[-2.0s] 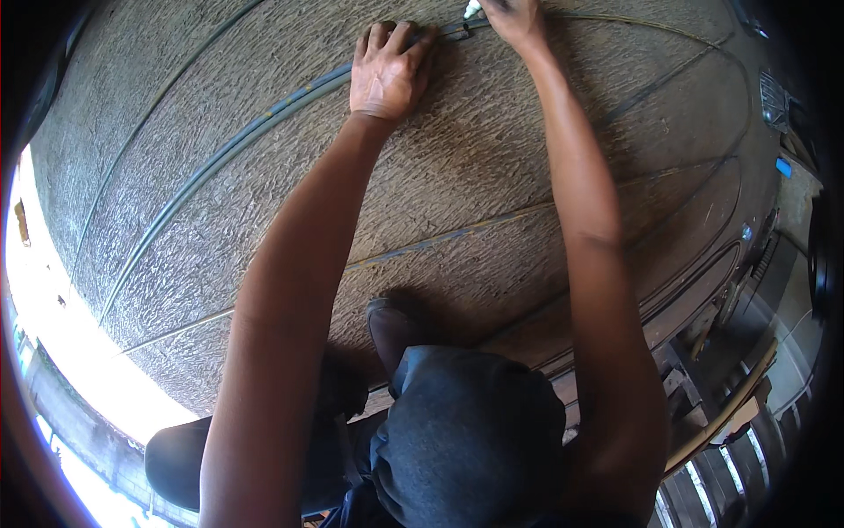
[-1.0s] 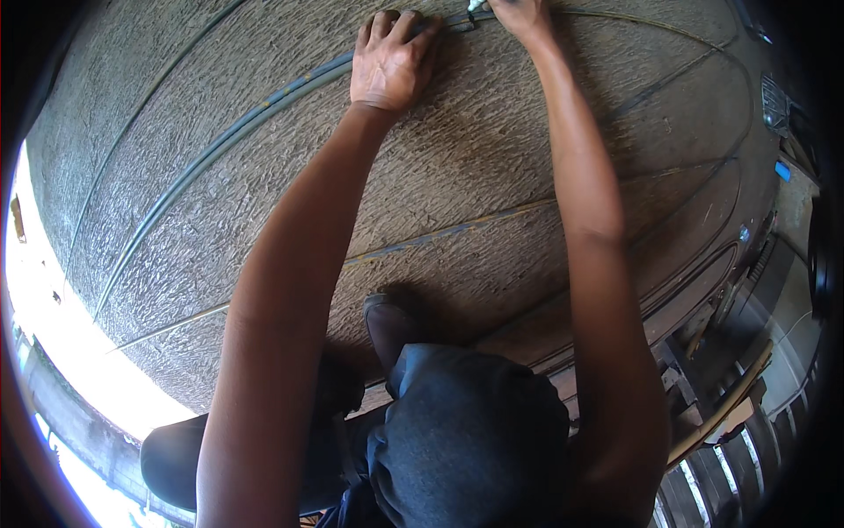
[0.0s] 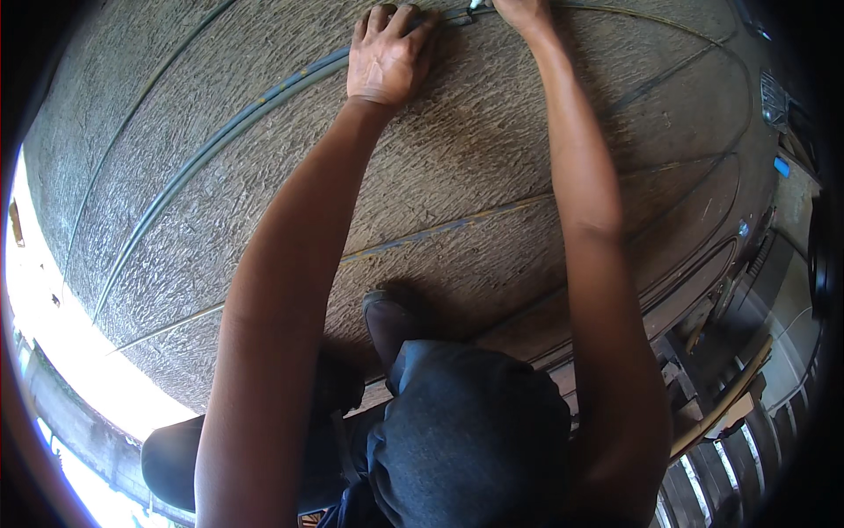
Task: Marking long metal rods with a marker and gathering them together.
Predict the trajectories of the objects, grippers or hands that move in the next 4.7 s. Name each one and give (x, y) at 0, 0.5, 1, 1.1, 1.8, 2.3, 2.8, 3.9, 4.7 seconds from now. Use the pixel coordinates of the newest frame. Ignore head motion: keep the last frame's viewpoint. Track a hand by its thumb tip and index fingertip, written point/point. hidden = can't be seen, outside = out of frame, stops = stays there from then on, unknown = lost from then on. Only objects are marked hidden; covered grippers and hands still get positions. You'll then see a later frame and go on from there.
white marker with black cap: (475, 4) (504, 84) (457, 84) (457, 89) (430, 95) outside outside (787, 402) (765, 312)
shorter straight metal rod: (244, 125) (221, 148) (167, 204) (172, 217) (246, 171) (95, 230) (107, 191) (163, 126) (163, 126)
left hand: (436, 39)/(443, 16) (428, 39)/(428, 11) (292, 135)/(260, 107) (288, 143)/(263, 112) (239, 171)/(236, 164) (197, 66)/(193, 54) (201, 118)/(176, 88) (782, 332)/(738, 77) unknown
right hand: outside (496, 48)/(501, 39) (448, 68)/(446, 43) (446, 69)/(442, 47) (403, 86)/(391, 60) outside outside unknown

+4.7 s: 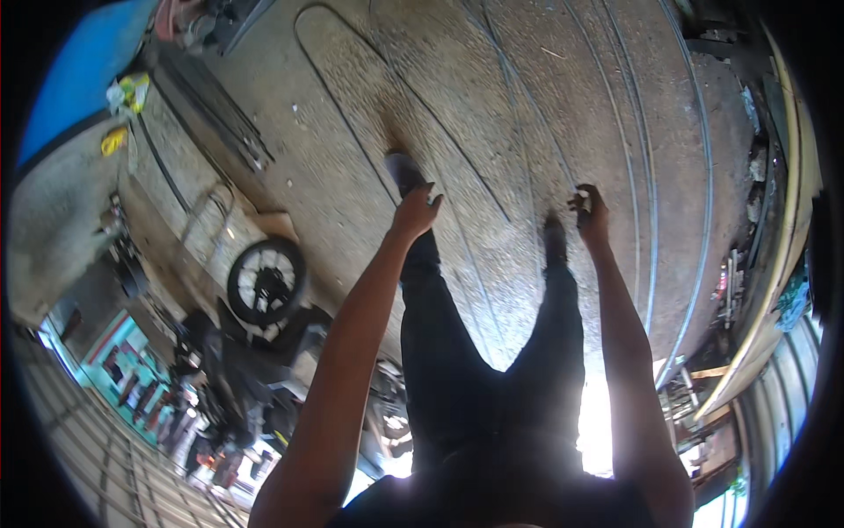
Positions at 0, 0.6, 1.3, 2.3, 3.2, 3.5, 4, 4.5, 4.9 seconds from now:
white marker with black cap: (583, 201) (448, 191) (470, 234) (496, 301) (589, 298) (634, 254) (695, 266) (692, 234) (672, 186)
long U-bent metal rod: (464, 244) (464, 244) (463, 244) (456, 202) (541, 150) (641, 111) (738, 139) (667, 45) (646, 46)
left hand: (442, 197)/(433, 183) (401, 113)/(398, 114) (404, 92)/(406, 95) (453, 104)/(430, 106) outside unknown
right hand: (579, 200)/(577, 187) (444, 187)/(452, 185) (470, 230)/(473, 237) (512, 278)/(513, 266) (599, 288)/(597, 281) (643, 250)/(645, 238) (703, 261)/(706, 251) (695, 228)/(697, 212) (675, 180)/(671, 165)

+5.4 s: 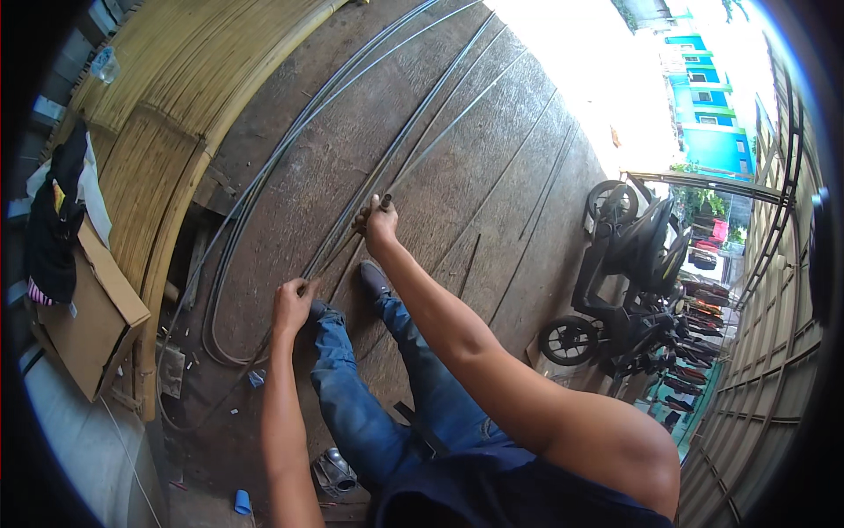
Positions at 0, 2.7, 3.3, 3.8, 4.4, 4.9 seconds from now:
white marker with black cap: (384, 203) (477, 163) (508, 173) (564, 170) (598, 126) (619, 100)
long U-bent metal rod: (346, 243) (394, 136) stops
left hand: (317, 281)/(305, 283) (412, 192)/(405, 171) (448, 192)/(430, 174) (503, 224)/(481, 217) (562, 129)/(546, 120) (561, 91)/(549, 90)
right hand: (374, 195)/(372, 202) (476, 166)/(475, 155) (511, 177)/(510, 170) (565, 175)/(560, 177) (598, 125)/(594, 122) (617, 97)/(613, 97)

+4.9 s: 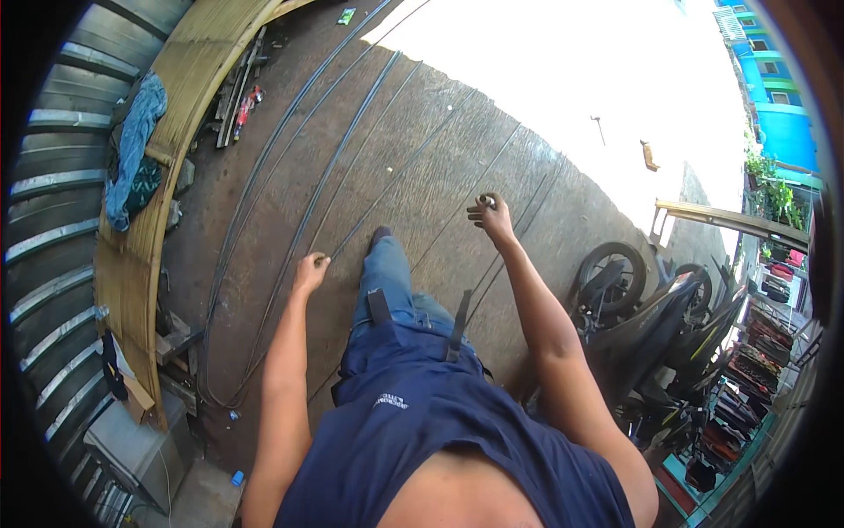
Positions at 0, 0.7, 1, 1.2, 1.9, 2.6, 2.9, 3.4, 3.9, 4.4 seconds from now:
white marker with black cap: (489, 201) (573, 67) (552, 27) (528, 23) (508, 57) (510, 44) (513, 18) outside outside outside
long U-bent metal rod: (389, 185) (389, 185) (389, 185) (389, 185) (497, 69) (500, 54) (503, 29) outside outside outside
left hand: (328, 258)/(321, 254) (461, 63)/(451, 66) (485, 56)/(479, 61) (484, 53)/(478, 58) (495, 72)/(487, 73) (492, 54)/(497, 64) (483, 36)/(485, 45) (451, 23)/(456, 22) (440, 45)/(440, 44) (438, 30)/(437, 32)
right hand: (478, 200)/(477, 198) (565, 65)/(564, 67) (548, 30)/(547, 29) (528, 25)/(524, 24) (510, 56)/(503, 57) (510, 42)/(508, 44) (517, 18)/(510, 18) outside outside outside

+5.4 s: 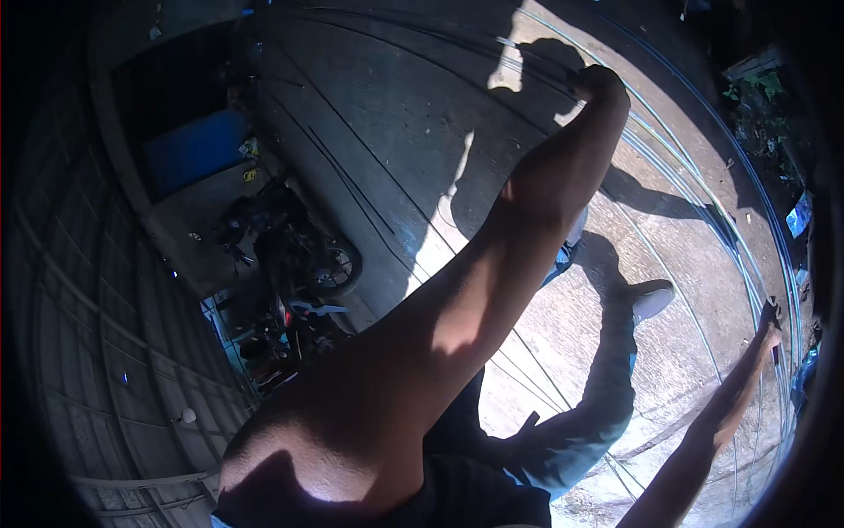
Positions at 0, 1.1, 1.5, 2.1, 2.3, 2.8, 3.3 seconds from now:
white marker with black cap: (775, 337) (658, 273) (698, 404) (741, 383) (721, 212) (549, 72) (486, 131)
long U-bent metal rod: (699, 178) (645, 134) (645, 134) (645, 134) (645, 134) hidden hidden
left hand: (573, 60)/(582, 68) (437, 186)/(441, 190) (387, 163)/(397, 163) (321, 157)/(328, 144) (311, 150)/(320, 142) (294, 167)/(300, 165) (288, 147)/(296, 143)
right hand: (769, 341)/(770, 327) (648, 256)/(651, 251) (691, 388)/(694, 367) (739, 368)/(734, 339) (711, 158)/(700, 144) (488, 27)/(547, 54) (428, 90)/(506, 105)

